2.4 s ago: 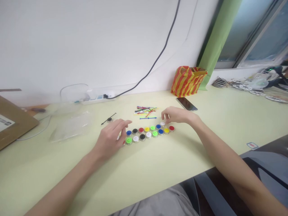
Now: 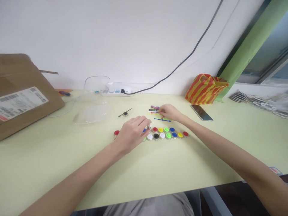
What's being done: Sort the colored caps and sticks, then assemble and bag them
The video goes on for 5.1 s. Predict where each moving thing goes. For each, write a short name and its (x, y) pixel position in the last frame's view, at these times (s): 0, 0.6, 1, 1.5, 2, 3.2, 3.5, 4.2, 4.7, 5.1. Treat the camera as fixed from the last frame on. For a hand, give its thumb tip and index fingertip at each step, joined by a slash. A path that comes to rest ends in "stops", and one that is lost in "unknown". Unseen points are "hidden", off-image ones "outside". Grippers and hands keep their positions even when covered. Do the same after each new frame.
white round cap: (151, 125) (147, 125) (147, 125) (146, 125) (151, 126) (154, 132) (154, 133) (157, 135) (156, 133) (154, 128)
white arrow stick: hidden hidden (155, 107) (160, 97) (152, 122) (157, 130) (156, 131) (160, 138) (157, 136) (153, 130)
left hand: (149, 127)/(151, 126) (149, 127)/(148, 125) (150, 127)/(147, 126) (149, 127)/(147, 125) (152, 128)/(151, 128) (151, 129)/(154, 132) (149, 129)/(153, 133) (155, 135)/(156, 137) (157, 136)/(157, 135) (156, 131)/(157, 122)
right hand: (161, 113)/(160, 115) (159, 111)/(158, 114) (158, 106)/(156, 108) (160, 99)/(161, 98) (155, 126)/(155, 126) (159, 128)/(160, 131) (159, 131)/(159, 132) (157, 132)/(160, 136) (156, 132)/(159, 137) (159, 130)/(158, 134)

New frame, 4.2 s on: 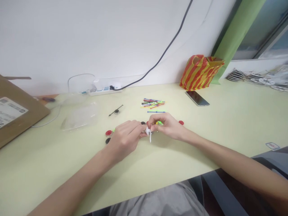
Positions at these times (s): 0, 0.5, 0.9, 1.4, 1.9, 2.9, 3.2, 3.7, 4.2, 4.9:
white round cap: (148, 131) (147, 129) (143, 124) (143, 124) (137, 121) (116, 119) (117, 120) (117, 116) stops
white arrow stick: (150, 134) (147, 132) (142, 126) (141, 125) (138, 122) (119, 117) (120, 117) (118, 114) stops
left hand: (145, 131)/(147, 133) (147, 132)/(147, 131) (146, 127)/(146, 117) (146, 125)/(147, 122) (139, 120)/(141, 122) (121, 115)/(118, 117) (121, 117)/(119, 119) (119, 115)/(116, 117) (120, 113)/(119, 111) (119, 114)/(119, 112)
right hand: (146, 129)/(151, 131) (145, 129)/(150, 132) (148, 125)/(148, 130) (147, 127)/(148, 132) (147, 128)/(140, 126) (150, 130)/(139, 121) (149, 131)/(138, 121) (149, 131)/(138, 124) (149, 132)/(139, 128) (149, 132)/(141, 132)

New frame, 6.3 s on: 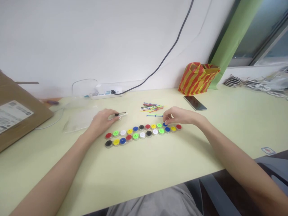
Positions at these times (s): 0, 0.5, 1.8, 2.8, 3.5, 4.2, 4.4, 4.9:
blue round cap: (165, 124) (153, 114) (137, 123) (143, 127) (141, 126) (144, 124) (146, 122) (147, 122)
blue arrow stick: (155, 116) hidden (154, 111) (143, 123) (141, 123) (143, 122) (145, 119) (147, 120)
left hand: (119, 116)/(119, 115) (138, 122)/(140, 112) (138, 124)/(137, 123) (146, 131)/(142, 131) (144, 129)/(140, 132) (143, 128)/(143, 128) (142, 126)/(138, 126) (142, 125)/(145, 117)
right hand: (167, 124)/(166, 125) (153, 114)/(153, 115) (158, 112)/(158, 114) (145, 127)/(148, 125) (145, 133)/(144, 125) (147, 127)/(144, 122) (147, 125)/(145, 120) (147, 124)/(145, 121)

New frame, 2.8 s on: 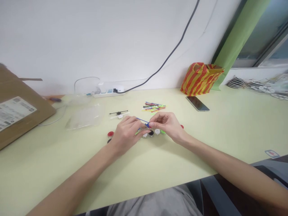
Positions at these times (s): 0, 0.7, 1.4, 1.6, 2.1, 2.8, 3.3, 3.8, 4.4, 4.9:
blue arrow stick: (146, 122) (144, 122) (146, 121) (148, 118) (150, 119) (152, 124) (150, 123) (149, 122) (150, 123) (144, 126)
left hand: (149, 130)/(145, 130) (147, 128)/(142, 131) (146, 127)/(145, 127) (145, 125)/(141, 124) (145, 124)/(148, 116) (146, 127)/(149, 128) (145, 127)/(148, 128) (146, 128)/(147, 122) (149, 132)/(148, 128) (147, 130)/(148, 129)
right hand: (148, 126)/(151, 124) (148, 132)/(147, 124) (150, 127)/(147, 121) (150, 124)/(148, 119) (150, 123)/(148, 120) (152, 126)/(150, 127) (151, 126)/(148, 125) (154, 124)/(147, 123) (153, 127)/(147, 126) (154, 124)/(144, 121)

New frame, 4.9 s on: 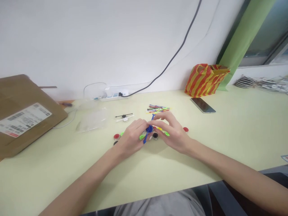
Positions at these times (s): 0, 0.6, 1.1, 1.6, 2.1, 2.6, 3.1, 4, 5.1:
blue round cap: (149, 129) (149, 121) (139, 118) (126, 123) (127, 124) (127, 123) (127, 123) hidden (127, 123)
blue arrow stick: (149, 129) (149, 123) (142, 118) (127, 123) (128, 122) (128, 121) (128, 122) hidden (126, 122)
green round cap: (166, 127) (166, 127) (166, 127) (166, 127) (166, 127) (166, 127) (166, 127) (166, 123) (152, 131)
left hand: (152, 133)/(152, 132) (147, 127)/(149, 123) (135, 118)/(135, 121) (125, 120)/(125, 123) (126, 121)/(126, 123) (127, 122)/(127, 124) (127, 121)/(127, 121) (142, 128)/(147, 125) (149, 133)/(151, 131)
right hand: (159, 127)/(148, 124) (158, 122)/(158, 125) (157, 123)/(152, 121) (161, 125)/(152, 124) (160, 127)/(152, 128) (160, 128)/(154, 131) (165, 118)/(159, 120) (170, 121)/(168, 124) unknown

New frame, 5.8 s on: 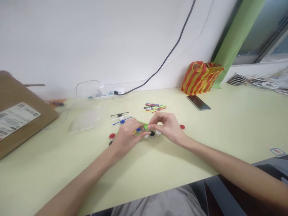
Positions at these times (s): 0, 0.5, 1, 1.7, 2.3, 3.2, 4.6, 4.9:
green round cap: (146, 127) (145, 126) (141, 125) (145, 127) (149, 122) hidden (114, 114) (114, 114)
green arrow stick: (145, 124) (142, 123) (139, 123) (142, 123) (147, 122) hidden (114, 113) (114, 113)
yellow round cap: (156, 126) (156, 126) (156, 126) (156, 126) (156, 126) (156, 126) (154, 121) (147, 127)
left hand: (150, 132)/(146, 131) (149, 130)/(148, 129) (148, 128)/(150, 129) (151, 132)/(152, 132) (141, 122)/(140, 126) unknown
right hand: (146, 126)/(151, 126) (149, 126)/(148, 127) (150, 128)/(142, 124) (151, 128)/(149, 132) (158, 121)/(148, 121) (163, 117)/(152, 116) (156, 120)/(155, 122) (153, 124)/(151, 126)

